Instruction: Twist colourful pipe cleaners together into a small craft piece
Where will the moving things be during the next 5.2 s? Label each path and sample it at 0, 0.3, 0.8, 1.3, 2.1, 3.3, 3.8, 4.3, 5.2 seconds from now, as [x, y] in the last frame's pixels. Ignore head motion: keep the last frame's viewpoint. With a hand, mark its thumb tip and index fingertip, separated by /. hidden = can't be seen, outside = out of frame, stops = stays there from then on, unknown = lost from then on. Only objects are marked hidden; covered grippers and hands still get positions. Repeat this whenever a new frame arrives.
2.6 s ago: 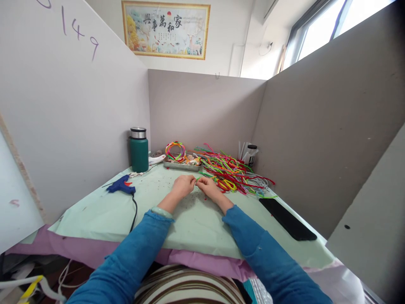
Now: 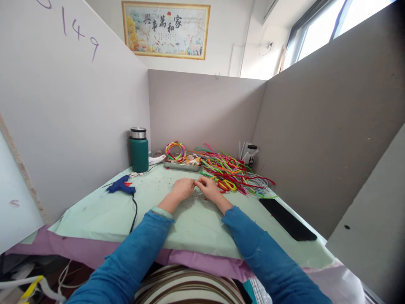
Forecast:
left hand: [194, 184]/[193, 185] [195, 184]/[194, 186] [196, 181]/[194, 185] [193, 179]/[192, 184] [195, 177]/[195, 185] [197, 175]/[195, 189] [197, 176]/[195, 188] [195, 178]/[190, 177] [197, 180]/[197, 182]

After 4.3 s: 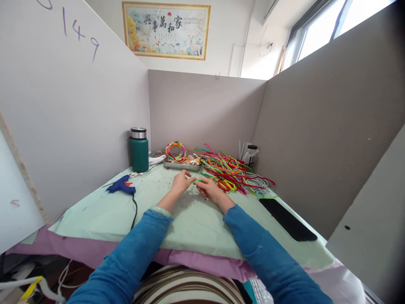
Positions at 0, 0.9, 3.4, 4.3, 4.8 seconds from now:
left hand: [195, 178]/[190, 177] [197, 180]/[197, 182] [192, 180]/[191, 182] stops
right hand: [196, 182]/[199, 187] [198, 177]/[200, 184] [201, 159]/[197, 161] [193, 182]/[193, 187] [196, 180]/[195, 183]

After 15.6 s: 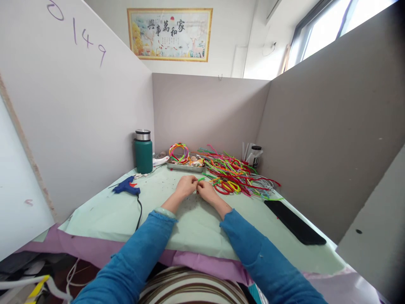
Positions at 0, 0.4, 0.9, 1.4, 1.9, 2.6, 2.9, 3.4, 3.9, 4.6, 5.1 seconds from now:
right hand: [199, 187]/[196, 191] [198, 188]/[195, 191] [198, 187]/[195, 191] [199, 183]/[197, 187] [200, 183]/[198, 185] [201, 183]/[199, 185] [201, 183]/[198, 185] [201, 182]/[199, 184] [199, 181]/[199, 182] stops

